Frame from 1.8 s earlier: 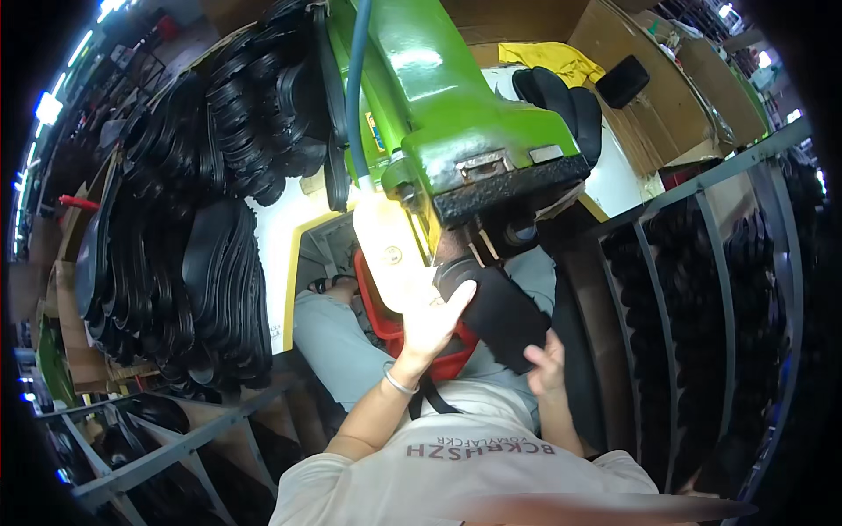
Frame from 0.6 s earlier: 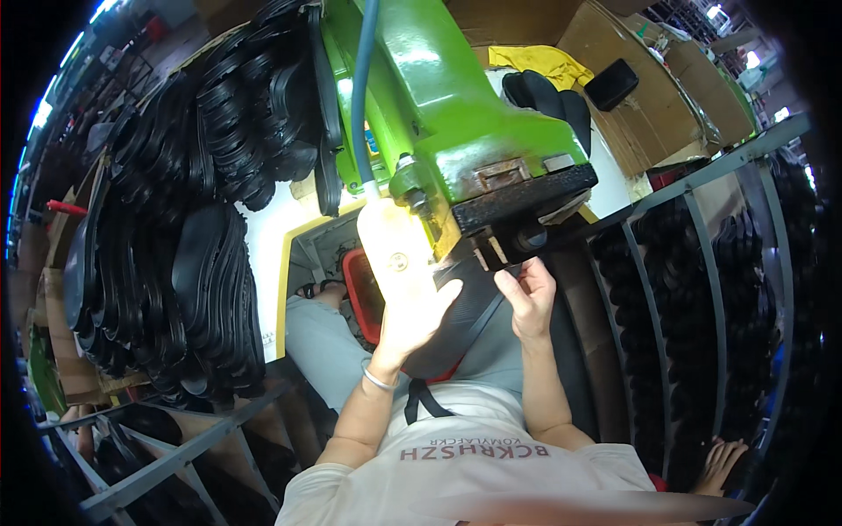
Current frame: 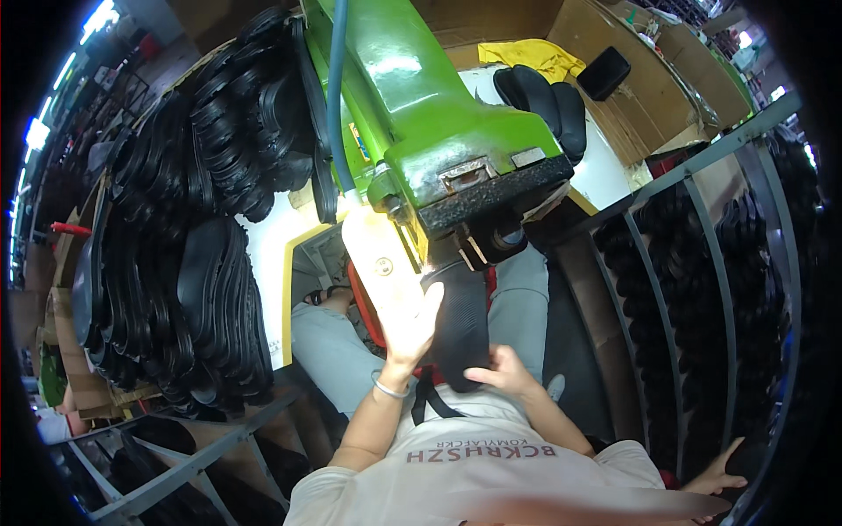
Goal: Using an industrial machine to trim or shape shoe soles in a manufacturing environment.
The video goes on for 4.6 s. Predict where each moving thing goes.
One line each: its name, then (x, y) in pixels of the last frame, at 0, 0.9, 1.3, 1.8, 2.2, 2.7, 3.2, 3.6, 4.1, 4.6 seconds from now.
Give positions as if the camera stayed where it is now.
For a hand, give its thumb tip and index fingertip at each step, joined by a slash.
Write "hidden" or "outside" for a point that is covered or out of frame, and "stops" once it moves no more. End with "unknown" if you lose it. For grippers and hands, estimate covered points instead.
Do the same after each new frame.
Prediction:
black rubber shoe sole: (459, 325) (406, 317) (443, 310) (495, 278) (409, 324) (459, 326) (489, 310) (459, 295) (467, 320) (459, 330)
left hand: (430, 287)/(423, 275) (338, 317)/(330, 303) (428, 334)/(419, 322) (438, 283)/(415, 281) (352, 337)/(337, 333) (452, 286)/(442, 283) (436, 295)/(417, 297) (381, 316)/(372, 293) (472, 300)/(465, 287) (425, 296)/(411, 278)
right hand: (468, 376)/(462, 352) (455, 278)/(464, 253) (461, 272)/(483, 243) (559, 212)/(564, 205) (454, 269)/(476, 252) (460, 355)/(462, 326) (541, 313)/(547, 303) (531, 275)/(535, 265) (461, 355)/(459, 347) (485, 366)/(478, 354)

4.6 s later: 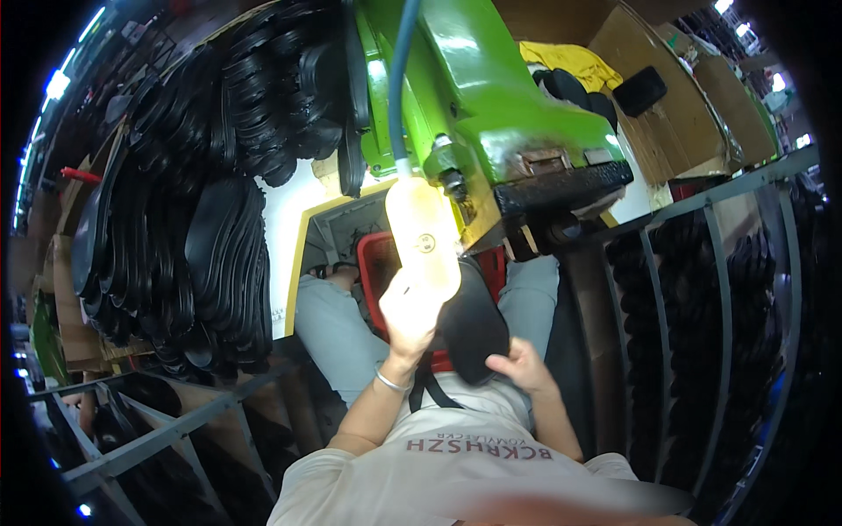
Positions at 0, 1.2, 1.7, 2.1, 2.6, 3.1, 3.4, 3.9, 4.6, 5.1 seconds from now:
black rubber shoe sole: (471, 321) (609, 124) stops
black rubber shoe sole: (495, 73) (495, 73) (497, 79) (534, 135) (490, 310) (499, 314) (527, 282) (469, 288) (467, 313) (483, 315)
left hand: (445, 282)/(432, 262) (406, 276)/(395, 303) (425, 287)/(405, 306) (417, 305)/(402, 321) (489, 299)/(480, 290) (473, 289)/(468, 271) (469, 278)/(464, 271) (403, 310)/(396, 284) (457, 289)/(449, 272) (464, 276)/(461, 262)
right hand: (488, 361)/(482, 348) (608, 149)/(621, 152) (485, 116)/(512, 101) (526, 166)/(559, 141) (524, 327)/(532, 265) (510, 366)/(507, 343) (579, 297)/(588, 273) (535, 270)/(541, 238) (462, 358)/(461, 331) (473, 374)/(470, 342)

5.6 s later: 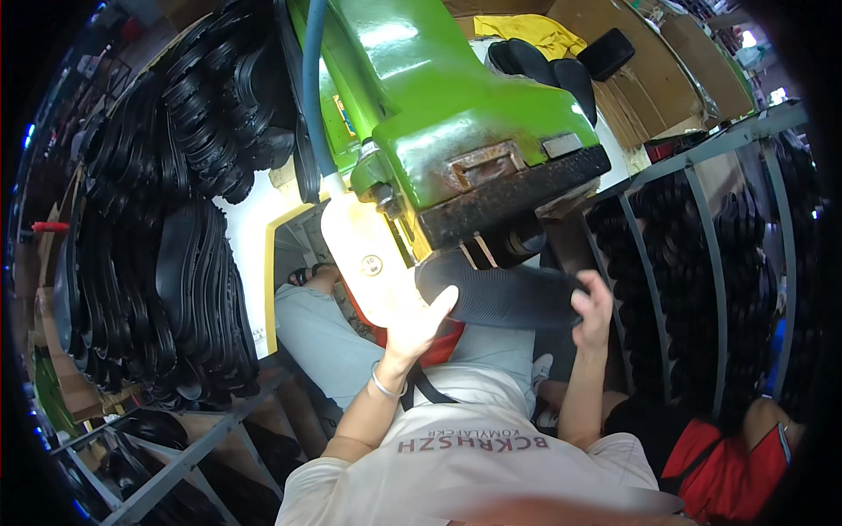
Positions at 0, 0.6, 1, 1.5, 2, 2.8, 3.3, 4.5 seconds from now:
black rubber shoe sole: (500, 295) (393, 303) (444, 312) (448, 314) (381, 293) (435, 309) (410, 301) (462, 305)
left hand: (443, 288)/(432, 267) (328, 304)/(318, 283) (441, 352)/(434, 340) (419, 282)/(410, 271) (316, 297)/(298, 281) (432, 265)/(420, 263) (392, 292)/(381, 288) (454, 290)/(439, 288)
right hand: (572, 301)/(573, 279) (472, 257)/(479, 233) (433, 274)/(450, 223) (445, 285)/(469, 251) (451, 300)/(455, 284) (477, 258)/(488, 244) (428, 289)/(438, 270) (467, 334)/(459, 317)

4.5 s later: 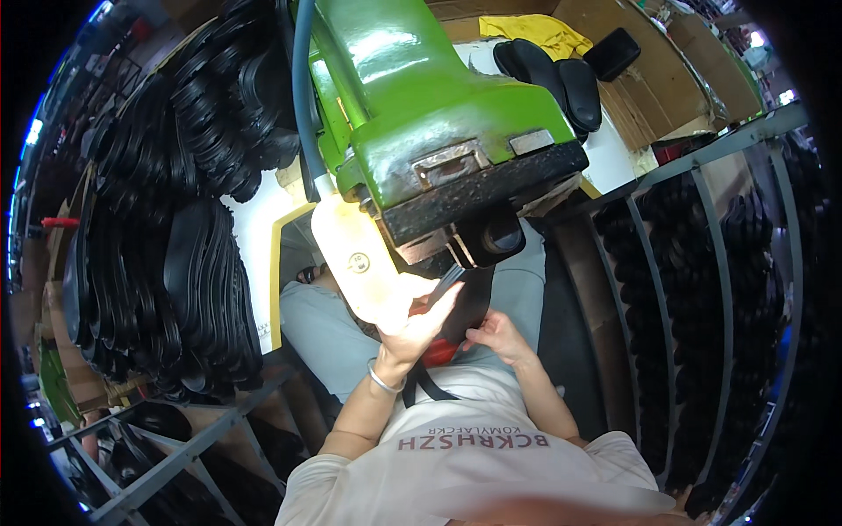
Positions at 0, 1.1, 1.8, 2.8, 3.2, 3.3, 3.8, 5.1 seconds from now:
black rubber shoe sole: (462, 302) (582, 80) stops
black rubber shoe sole: (447, 62) (447, 62) (493, 140) (465, 314) (501, 284) (505, 266) (508, 260) (512, 255)
left hand: (452, 287)/(436, 284) (456, 241)/(458, 249) (394, 313)/(393, 310) (452, 273)/(443, 272) (456, 275)/(446, 265) (445, 274)/(436, 269) (451, 268)/(442, 259) (448, 257)/(425, 236)
right hand: (468, 333)/(461, 315) (593, 119)/(609, 112) (486, 189)/(505, 171) (474, 371)/(466, 345) (561, 286)/(566, 262) (570, 235)/(571, 217) (571, 224)/(575, 205) (582, 191)/(589, 172)

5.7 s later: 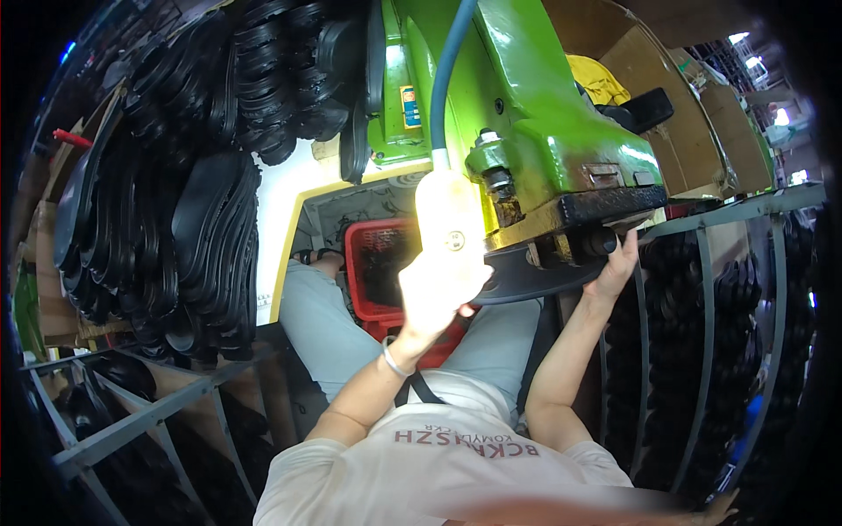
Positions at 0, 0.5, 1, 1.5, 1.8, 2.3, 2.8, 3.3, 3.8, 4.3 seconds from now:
black rubber shoe sole: (539, 277) (417, 305) (470, 310) (514, 295) (480, 292) (446, 302) (524, 279) (437, 298) (464, 298) (455, 304)
left hand: (480, 269)/(470, 258) (351, 305)/(342, 295) (465, 266)/(457, 265) (452, 281)/(445, 262) (414, 286)/(407, 267) (409, 334)/(399, 324) (470, 268)/(465, 242) (382, 316)/(369, 309) (464, 307)/(460, 286) (434, 285)/(423, 274)
right hand: (607, 226)/(617, 209) (489, 263)/(503, 244) (467, 313)/(478, 288) (568, 309)/(569, 295) (543, 259)/(550, 239) (453, 275)/(490, 229) (593, 255)/(592, 256) (481, 264)/(503, 253) (465, 271)/(500, 260) (456, 274)/(483, 260)

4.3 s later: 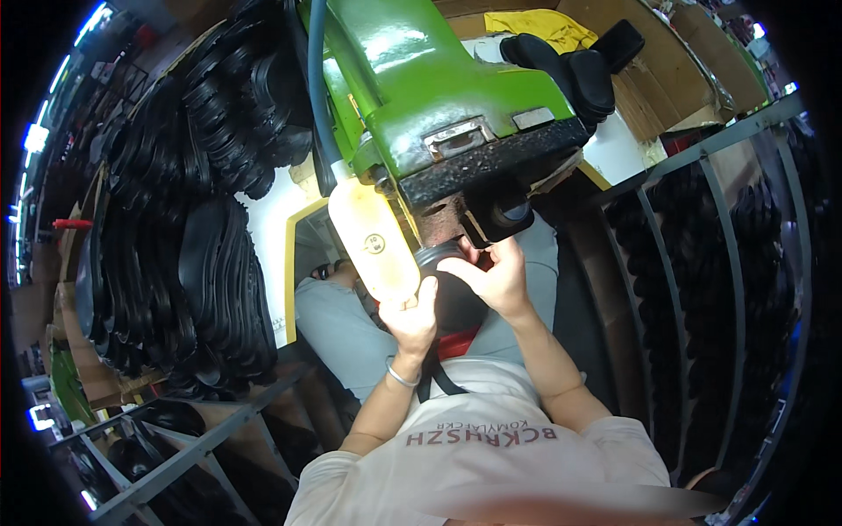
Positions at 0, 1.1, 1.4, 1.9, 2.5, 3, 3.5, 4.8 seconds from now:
black rubber shoe sole: (451, 292) (443, 278) (459, 292) (471, 300) (475, 264) (424, 287) (462, 273) (541, 207)
left hand: (428, 278)/(415, 268) (427, 291)/(412, 271) (435, 283)/(418, 264) (457, 258)/(440, 259) (377, 278)/(360, 251) (379, 328)/(360, 321) (441, 301)/(434, 291) (533, 211)/(521, 198)
right hand: (445, 262)/(469, 243) (461, 310)/(460, 283) (479, 317)/(472, 303) (482, 350)/(476, 338) (534, 224)/(547, 213) (449, 269)/(490, 248) (475, 261)/(514, 249) (526, 273)/(521, 270)

